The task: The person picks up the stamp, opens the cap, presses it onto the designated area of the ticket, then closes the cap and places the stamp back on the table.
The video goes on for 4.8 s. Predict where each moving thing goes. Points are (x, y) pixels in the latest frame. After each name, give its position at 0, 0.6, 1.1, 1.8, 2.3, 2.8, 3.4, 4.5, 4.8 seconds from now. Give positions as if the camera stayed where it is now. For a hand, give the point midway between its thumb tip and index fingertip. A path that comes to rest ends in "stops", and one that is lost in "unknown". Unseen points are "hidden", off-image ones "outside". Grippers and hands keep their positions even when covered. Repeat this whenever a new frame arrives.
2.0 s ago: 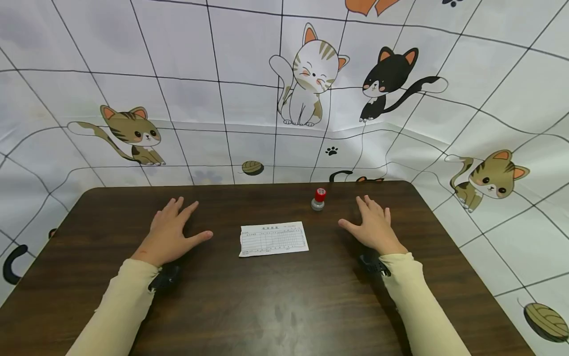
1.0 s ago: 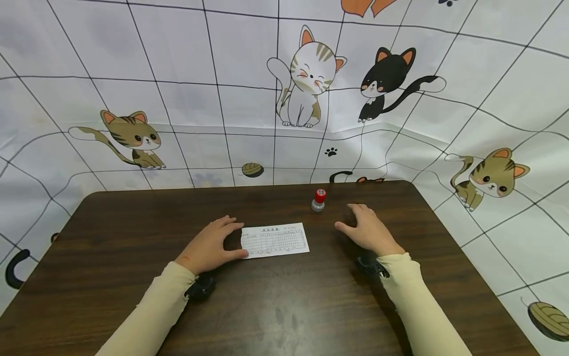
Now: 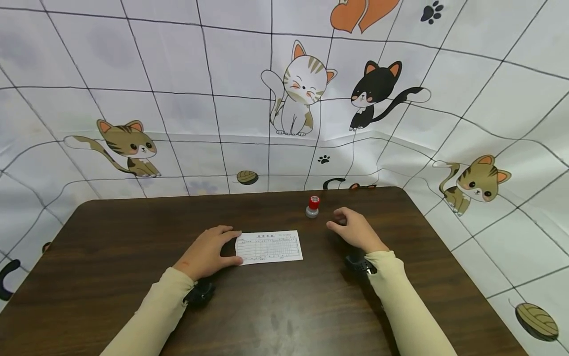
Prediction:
right hand: (327, 218) (314, 204) (308, 202) (308, 205) (308, 207) (312, 208) stops

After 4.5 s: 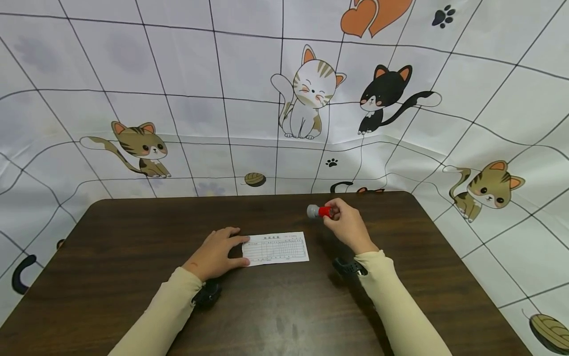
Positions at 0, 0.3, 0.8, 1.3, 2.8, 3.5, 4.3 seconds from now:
red and grey stamp: (323, 212) (321, 211) (318, 212) (313, 212) (285, 224) stops
translucent round stamp cap: (311, 212) (310, 210) (306, 211) (300, 211) (271, 224) stops
right hand: (322, 212) (320, 212) (317, 213) (312, 213) (286, 227) (282, 225) (283, 221)

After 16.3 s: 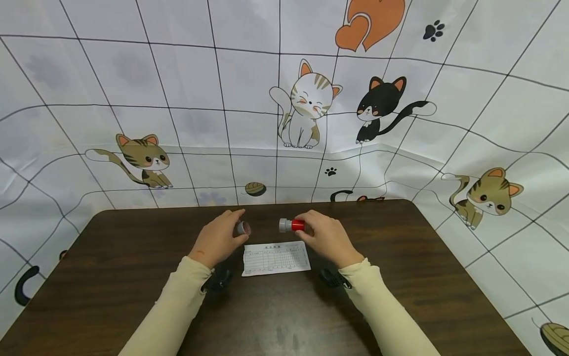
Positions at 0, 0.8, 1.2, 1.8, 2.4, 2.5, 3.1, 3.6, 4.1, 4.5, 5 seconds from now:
red and grey stamp: (293, 224) (296, 225) (297, 225) (298, 224) (299, 224) (299, 223) (300, 219) (300, 219) (303, 216) (308, 210) (307, 212)
translucent round stamp cap: (244, 228) (234, 233) (229, 231) stops
left hand: (244, 225) (232, 234) (227, 231) (226, 233) (226, 225) (230, 220) (260, 252) (258, 259) (258, 255) stops
right hand: (293, 226) (297, 226) (298, 226) (299, 226) (300, 225) (300, 225) (301, 221) (301, 222) (304, 218) (309, 213) (308, 214)

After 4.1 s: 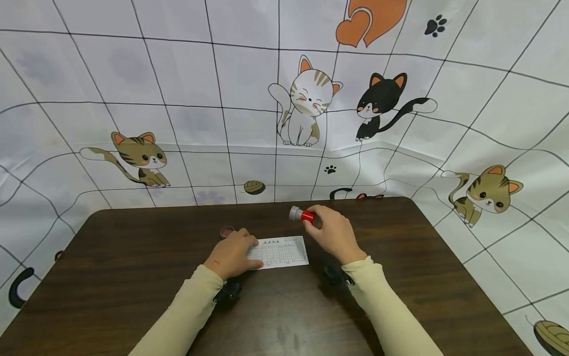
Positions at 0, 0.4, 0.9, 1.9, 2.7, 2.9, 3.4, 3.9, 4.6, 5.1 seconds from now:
red and grey stamp: (302, 215) (308, 209) (306, 211) (301, 217) (296, 231) (296, 235) (296, 235) (297, 237) (297, 242) (296, 245)
right hand: (303, 217) (308, 211) (307, 212) (300, 213) (291, 231) (290, 234) (291, 234) (291, 235) (291, 241) (291, 245)

